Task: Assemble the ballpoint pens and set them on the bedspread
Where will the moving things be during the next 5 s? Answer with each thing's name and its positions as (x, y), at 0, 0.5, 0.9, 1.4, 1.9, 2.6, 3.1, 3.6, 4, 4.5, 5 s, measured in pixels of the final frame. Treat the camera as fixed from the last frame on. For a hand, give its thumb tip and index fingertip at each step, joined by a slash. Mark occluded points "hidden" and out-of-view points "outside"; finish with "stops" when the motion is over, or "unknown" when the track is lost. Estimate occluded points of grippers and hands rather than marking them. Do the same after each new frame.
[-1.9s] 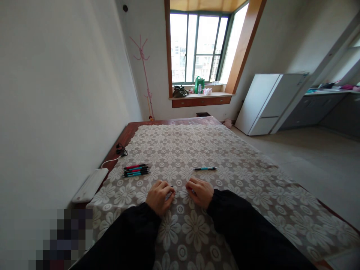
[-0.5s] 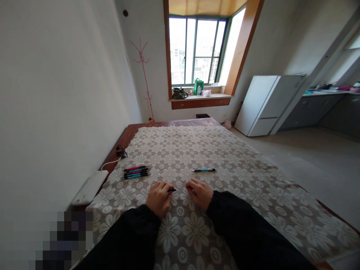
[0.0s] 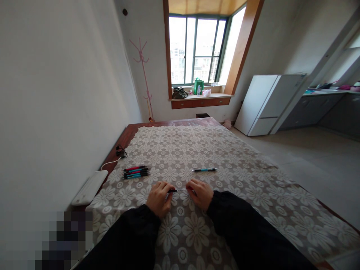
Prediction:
red ballpoint pen: (189, 190) (188, 190) (187, 191) (184, 194) (184, 195) (184, 192) (184, 193) (185, 192) (184, 192) (184, 195) (182, 190)
black pen grip section: (173, 191) (174, 192) (176, 194) (177, 195) (178, 196) (180, 193) (180, 193) (179, 192) (180, 193) (180, 195) (176, 190)
left hand: (171, 194)/(175, 191) (172, 194)/(176, 192) (175, 196)/(179, 193) (177, 196)/(179, 194) (179, 198)/(180, 195) (176, 193)/(174, 200) (177, 194)/(175, 195) (177, 194)/(176, 189) (178, 196)/(177, 190) (178, 195)/(177, 197) (172, 188)/(171, 191)
right hand: (189, 189)/(187, 191) (188, 190)/(186, 192) (187, 194)/(183, 191) (185, 197)/(183, 196) (184, 195)/(181, 196) (184, 195)/(183, 194) (184, 194)/(184, 194) (184, 193)/(185, 194) (184, 193)/(185, 194) (184, 198)/(186, 200) (186, 192)/(185, 190)

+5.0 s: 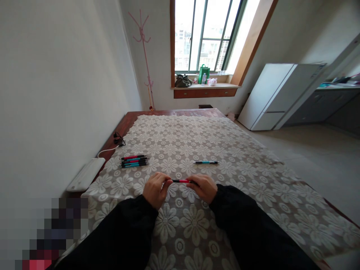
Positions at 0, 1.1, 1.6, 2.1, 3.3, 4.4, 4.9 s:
red ballpoint pen: (182, 181) (182, 178) (179, 175) (179, 175) (183, 187) (205, 174) (209, 166)
blue ballpoint pen: (205, 163) (202, 162) (203, 166) (204, 168) (191, 179) (202, 172) (206, 165)
black pen grip section: (175, 181) (172, 180) (168, 178) (168, 179) (175, 187) hidden hidden
left hand: (171, 180)/(170, 181) (172, 182)/(175, 180) (168, 180)/(171, 178) (169, 181)/(171, 180) (175, 190)/(177, 183) (150, 168)/(150, 166) (137, 168)/(139, 164)
right hand: (186, 184)/(185, 182) (203, 166)/(197, 158) (203, 167)/(199, 167) (202, 168)/(199, 169) (192, 181)/(187, 179) (205, 175)/(200, 174) (207, 166)/(206, 166)

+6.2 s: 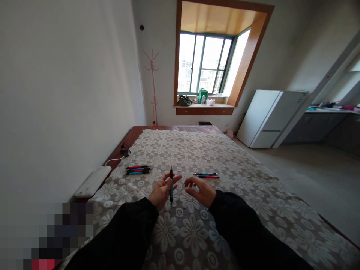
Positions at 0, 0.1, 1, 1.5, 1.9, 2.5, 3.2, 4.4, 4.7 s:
blue ballpoint pen: (172, 187) (177, 186) (181, 198) (182, 199) (182, 196) (181, 195) (181, 195) (188, 194) (190, 194)
black pen grip section: (172, 175) (170, 177) hidden hidden (174, 196) (173, 197) (173, 196) (170, 187) (169, 188)
left hand: (174, 179)/(173, 176) (175, 179)/(174, 179) (176, 196)/(169, 207) (177, 200)/(173, 202) (178, 199)/(176, 195) (177, 198)/(176, 195) (177, 198)/(177, 195) (169, 190)/(172, 189) (169, 190)/(172, 188)
right hand: (185, 190)/(185, 186) (178, 194)/(177, 190) (184, 199)/(188, 201) (186, 200)/(192, 206) (185, 196)/(190, 201) (185, 194)/(184, 196) (184, 196)/(181, 195) (189, 192)/(186, 193) (192, 194)/(189, 193)

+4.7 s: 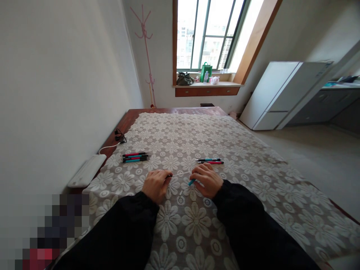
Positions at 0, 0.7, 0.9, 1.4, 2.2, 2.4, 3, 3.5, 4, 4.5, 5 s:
black pen grip section: (170, 175) (170, 177) (170, 178) (171, 181) (174, 180) (175, 180) hidden hidden (175, 181) (174, 180) (171, 181)
thin white ink refill: (181, 173) (181, 176) (183, 187) (189, 187) (189, 187) (187, 188) (183, 187) (186, 188) (190, 190) stops
left hand: (170, 178)/(173, 176) (170, 180)/(174, 177) (177, 188)/(177, 186) (167, 187)/(175, 184) (171, 191)/(175, 188) (173, 190)/(175, 189) (177, 189)/(177, 189) (176, 194)/(186, 193) (173, 190)/(176, 189) (175, 186)/(177, 186) (175, 182)/(179, 179)
right hand: (195, 182)/(191, 180) (193, 177)/(192, 179) (189, 183)/(188, 184) (193, 186)/(191, 185) (192, 186)/(191, 186) (192, 186)/(191, 186) (186, 188)/(185, 188) (191, 183)/(189, 184) (194, 185)/(191, 186) (194, 177)/(192, 176) (191, 180)/(185, 178)

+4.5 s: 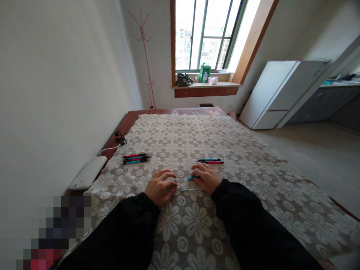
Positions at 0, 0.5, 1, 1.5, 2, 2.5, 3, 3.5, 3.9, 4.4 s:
blue ballpoint pen: (192, 178) (189, 179) (188, 183) (187, 187) (197, 175) (197, 179) (198, 184) (196, 179) (196, 174) (194, 186)
left hand: (175, 186)/(177, 187) (175, 182)/(179, 179) (176, 183)/(176, 182) (179, 190)/(181, 188) (176, 183)/(179, 180) (167, 186)/(176, 177) (169, 185)/(176, 178) (171, 184)/(174, 181) (179, 191)/(181, 187) (179, 192)/(180, 188)
right hand: (194, 178)/(192, 176) (191, 180)/(185, 178) (189, 184)/(185, 183) (186, 190)/(182, 188) (199, 174)/(202, 156) (198, 175)/(196, 168) (195, 178)/(194, 175) (195, 178)/(192, 174) (195, 174)/(189, 171) (190, 189)/(189, 189)

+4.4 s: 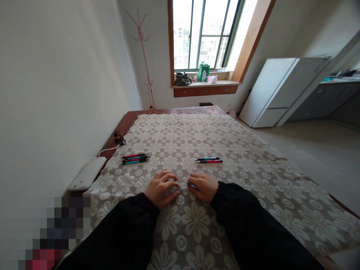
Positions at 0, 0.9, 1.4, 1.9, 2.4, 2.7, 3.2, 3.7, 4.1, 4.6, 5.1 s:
blue ballpoint pen: (193, 185) (195, 179) (195, 176) (189, 182) (188, 181) (188, 184) (187, 184) (186, 183) (191, 179) stops
thin white ink refill: (184, 188) (182, 178) (181, 177) (180, 183) (181, 183) (181, 184) (181, 184) (180, 182) (182, 179) stops
left hand: (178, 192)/(179, 188) (171, 180)/(171, 181) (170, 180)/(171, 182) (175, 185)/(176, 186) (175, 185)/(177, 187) (176, 186)/(177, 187) (176, 185)/(177, 187) (175, 183)/(177, 181) (169, 182)/(172, 180) stops
right hand: (189, 189)/(188, 188) (193, 177)/(191, 179) (194, 176)/(192, 177) (188, 186)/(185, 183) (188, 182)/(186, 182) (187, 186)/(187, 184) (185, 185)/(186, 185) (185, 185)/(183, 184) (189, 179)/(187, 180) stops

